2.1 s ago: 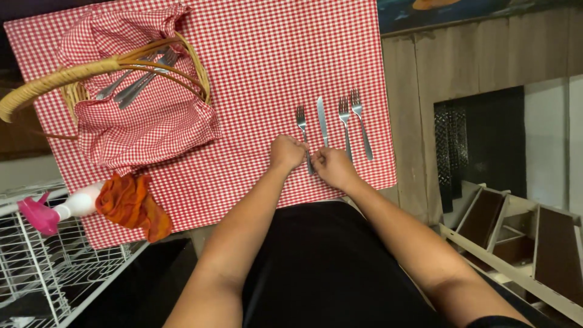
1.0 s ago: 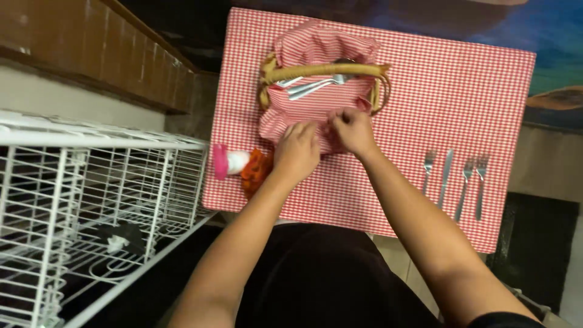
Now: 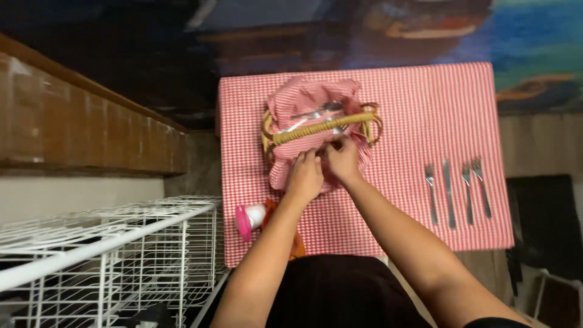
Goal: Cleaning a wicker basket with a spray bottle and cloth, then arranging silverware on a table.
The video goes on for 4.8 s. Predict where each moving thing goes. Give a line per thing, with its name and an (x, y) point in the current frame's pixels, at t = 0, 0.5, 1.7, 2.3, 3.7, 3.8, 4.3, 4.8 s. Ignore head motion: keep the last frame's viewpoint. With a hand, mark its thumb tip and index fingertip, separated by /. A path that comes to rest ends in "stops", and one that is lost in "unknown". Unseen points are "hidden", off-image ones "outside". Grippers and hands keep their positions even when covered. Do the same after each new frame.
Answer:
silver fork: hidden (383, 189) (433, 202) stops
silver fork: hidden hidden hidden hidden (374, 156) (387, 157) (418, 203) (422, 202)
left hand: (318, 159)/(316, 149) (384, 208)/(381, 206) (435, 213)/(429, 197) (412, 208)/(408, 204) (340, 182)/(339, 175) (361, 190)/(356, 191) (421, 229)/(412, 238) (420, 217)/(415, 221)
right hand: (328, 145)/(328, 142) (389, 195)/(392, 190) (450, 238)/(442, 233) (424, 225)/(420, 220) (358, 172)/(351, 168) (376, 183)/(369, 177) (425, 218)/(420, 206) (423, 211)/(417, 211)

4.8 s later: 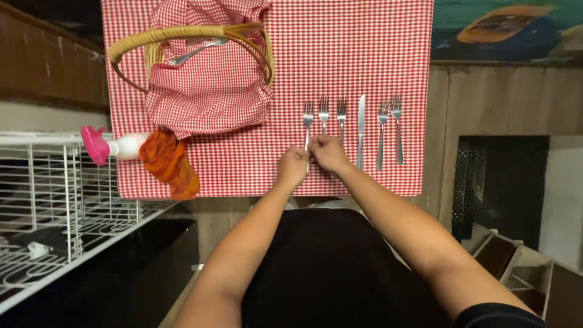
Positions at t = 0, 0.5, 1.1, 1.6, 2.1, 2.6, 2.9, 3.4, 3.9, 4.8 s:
silver fork: (308, 135) (301, 132) (294, 122) stops
silver fork: hidden hidden hidden (143, 24) (138, 28) (108, 53) (156, 77) (268, 133) (269, 131) (217, 117)
left hand: (305, 151)/(303, 157) (298, 150)/(298, 155) (237, 104)/(233, 111) (203, 65)/(203, 60) (203, 70)/(198, 59) (180, 77)/(181, 83) (201, 91)/(198, 86) (269, 136)/(271, 138) (268, 124)/(266, 125) (203, 48)/(202, 48)
right hand: (309, 145)/(306, 145) (303, 151)/(305, 139) (272, 132)/(269, 121) (225, 126)/(213, 113) (217, 99)/(204, 88) (250, 128)/(244, 107) (283, 143)/(279, 129) (298, 151)/(290, 141) (290, 154)/(283, 137) (229, 95)/(225, 69)

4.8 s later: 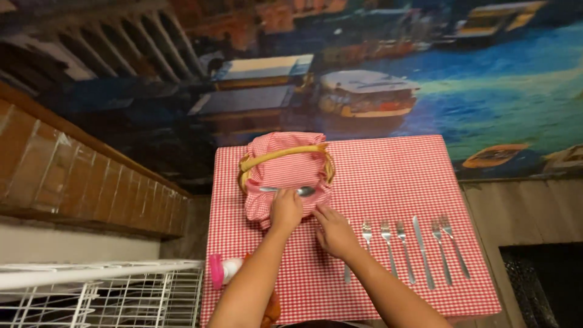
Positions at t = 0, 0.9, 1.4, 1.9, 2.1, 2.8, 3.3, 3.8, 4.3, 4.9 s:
silver fork: (369, 244) (369, 244) (369, 244) (369, 244) (369, 244) (369, 244) (369, 244) (381, 250) (387, 255) (394, 257)
silver fork: (347, 269) (347, 269) (347, 269) (380, 263) (374, 253) stops
silver spoon: (288, 190) (298, 195) (316, 221) (345, 262) (351, 260) (355, 264) (351, 263) (361, 250) stops
left hand: (297, 194)/(294, 194) (285, 195)/(285, 195) (309, 234)/(308, 233) (344, 270)/(339, 274) (343, 265)/(340, 268) (352, 279)/(351, 268) (350, 280)/(348, 258) (370, 272)/(377, 254) (377, 271)/(384, 251) (376, 271)/(382, 250)
right hand: (319, 230)/(315, 209) (309, 219)/(305, 212) (336, 252)/(332, 245) (369, 285)/(359, 267) (372, 288)/(361, 273) (367, 288)/(363, 281) (367, 286)/(362, 276) (379, 260)/(385, 264) (383, 276)/(388, 272) (389, 293)/(394, 288)

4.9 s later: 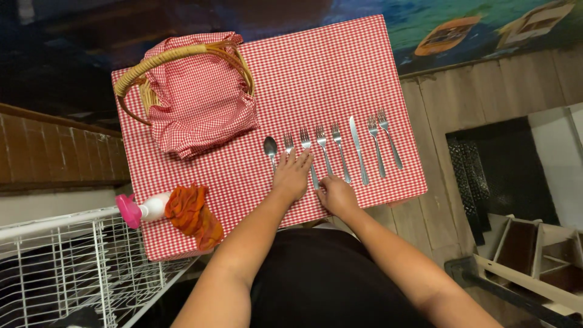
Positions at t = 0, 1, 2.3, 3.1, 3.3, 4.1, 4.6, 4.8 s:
silver fork: (291, 150) (297, 161) (301, 160) stops
silver spoon: (273, 161) (273, 161) (270, 150) (287, 163) stops
left hand: (305, 173)/(311, 153) (296, 174)/(295, 150) (295, 172)/(294, 149) (288, 172)/(284, 151) (286, 170)/(282, 149) (289, 171)/(284, 151) (307, 190)/(305, 166) (310, 189)/(306, 167)
right hand: (316, 190)/(321, 186) (302, 194)/(299, 186) (309, 195)/(303, 186) (299, 214)/(291, 194) (300, 215)/(293, 195) (303, 219)/(295, 198) (328, 192)/(330, 189) (326, 192)/(328, 189)

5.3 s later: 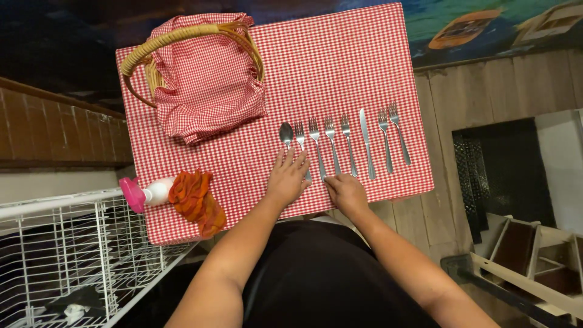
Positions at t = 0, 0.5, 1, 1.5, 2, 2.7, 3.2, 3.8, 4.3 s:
orange cloth: (196, 201) (196, 201) (196, 201) (196, 201) (196, 201) (191, 193) (195, 174) (176, 165) (177, 168)
red checkered napkin: (207, 79) (207, 79) (207, 79) (207, 79) (207, 79) (207, 79) (191, 79) (177, 77) (172, 121)
left hand: (309, 182)/(308, 158) (310, 183)/(308, 160) (294, 176)/(289, 153) (292, 178)/(289, 154) (257, 184)/(256, 187) (193, 206)/(174, 204) (181, 185)/(174, 174) (167, 169)/(154, 159) (188, 150)/(196, 145)
right hand: (326, 185)/(327, 181) (327, 187)/(326, 183) (308, 193)/(302, 183) (303, 197)/(293, 182) (298, 202)/(291, 194) (217, 177)/(212, 169) (181, 134)/(179, 120) (159, 100)/(157, 94) (146, 167)/(145, 165)

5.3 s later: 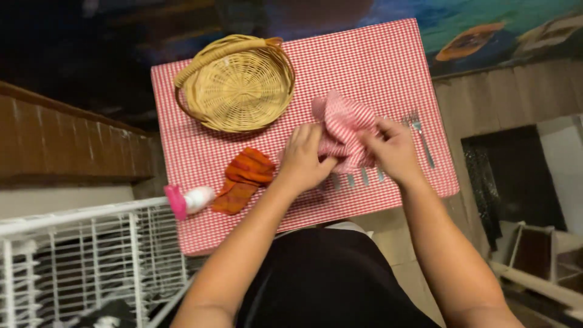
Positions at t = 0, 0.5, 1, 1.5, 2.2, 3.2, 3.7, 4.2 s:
orange cloth: (244, 179) (244, 179) (233, 170) (246, 162) (259, 187) stops
red checkered napkin: (346, 130) (382, 39) (365, 44) stops
wicker basket: (239, 87) (239, 87) (239, 87) (258, 80) (249, 115) stops
small whitish scrap: hidden hidden hidden hidden (205, 108) (218, 130) (226, 159) (234, 191)
left hand: (333, 158)/(322, 126) (342, 147)/(329, 130) (267, 162)/(260, 160) (247, 171)/(239, 167) (246, 177)/(236, 174) (201, 132)/(198, 124) (203, 169)/(201, 164) (231, 205)/(231, 203)
right hand: (358, 137)/(355, 131) (391, 61)/(398, 37) (270, 125)/(278, 128) (291, 96)/(296, 105) (225, 126)/(221, 121) (223, 130)/(218, 127) (269, 133)/(262, 133) (236, 203)/(230, 200)

